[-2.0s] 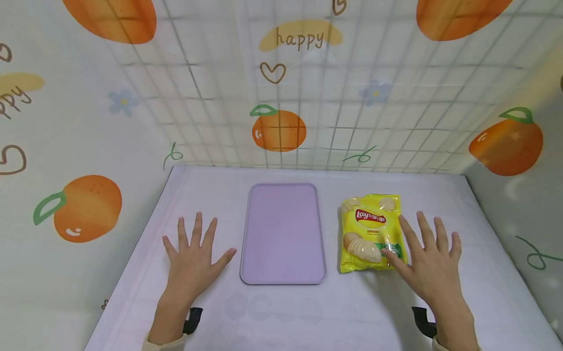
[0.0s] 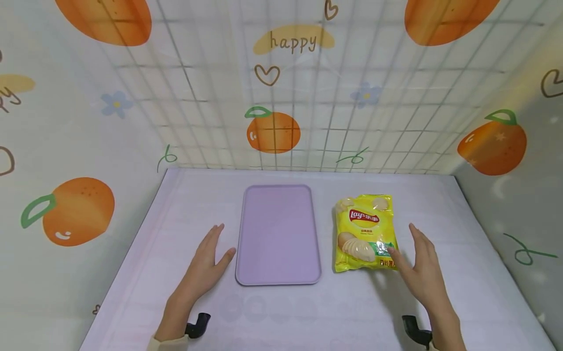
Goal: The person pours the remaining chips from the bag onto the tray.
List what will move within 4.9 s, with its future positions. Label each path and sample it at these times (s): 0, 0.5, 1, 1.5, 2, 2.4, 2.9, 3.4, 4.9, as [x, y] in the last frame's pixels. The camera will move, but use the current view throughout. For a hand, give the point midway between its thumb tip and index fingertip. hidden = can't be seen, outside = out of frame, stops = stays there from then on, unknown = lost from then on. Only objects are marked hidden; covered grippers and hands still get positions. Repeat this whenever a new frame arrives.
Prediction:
yellow Lay's chip bag: [365, 233] [365, 233] [365, 233] [365, 233] [365, 233] [365, 233] [364, 233] [366, 233] [352, 224]
left hand: [227, 236] [231, 238] [234, 240] [235, 241] [238, 243] [236, 246] [237, 249] unknown
right hand: [398, 236] [397, 237] [394, 239] [391, 241] [387, 243] [383, 248] [382, 245] [386, 244] [375, 234]

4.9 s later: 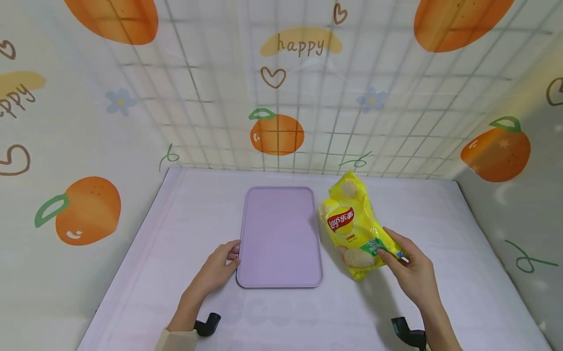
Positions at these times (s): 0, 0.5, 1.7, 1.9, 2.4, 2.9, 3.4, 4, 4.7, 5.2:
yellow Lay's chip bag: [356, 228] [348, 223] [328, 227] [324, 229] [320, 227] [318, 226] [317, 228] [317, 229] [314, 226] [313, 225]
right hand: [378, 239] [371, 235] [350, 233] [347, 234] [339, 230] [337, 225] [335, 227] [335, 228] [332, 227] [331, 224]

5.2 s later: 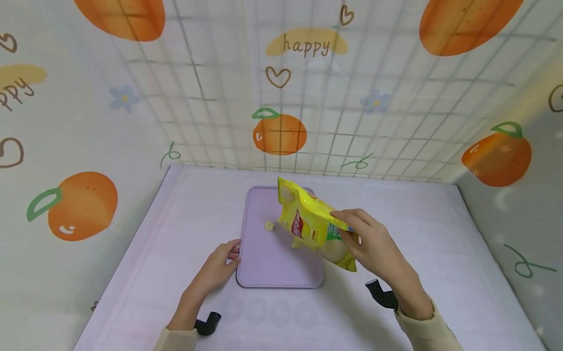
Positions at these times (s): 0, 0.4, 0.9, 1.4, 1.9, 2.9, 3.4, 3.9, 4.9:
right hand: [333, 225] [330, 222] [330, 220] [329, 223] [330, 223] [336, 219] [342, 215] [350, 216] [348, 224]

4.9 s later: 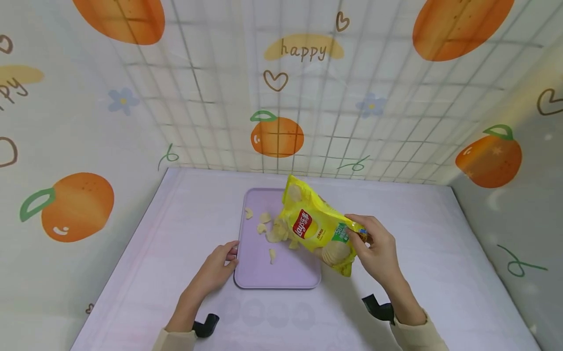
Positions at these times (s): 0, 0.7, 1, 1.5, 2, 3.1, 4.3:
yellow Lay's chip bag: [319, 226] [332, 222] [343, 220] [357, 221] [359, 225] [364, 225] [371, 230]
right hand: [345, 224] [365, 229] [377, 229] [388, 230] [388, 231] [391, 229] [400, 238]

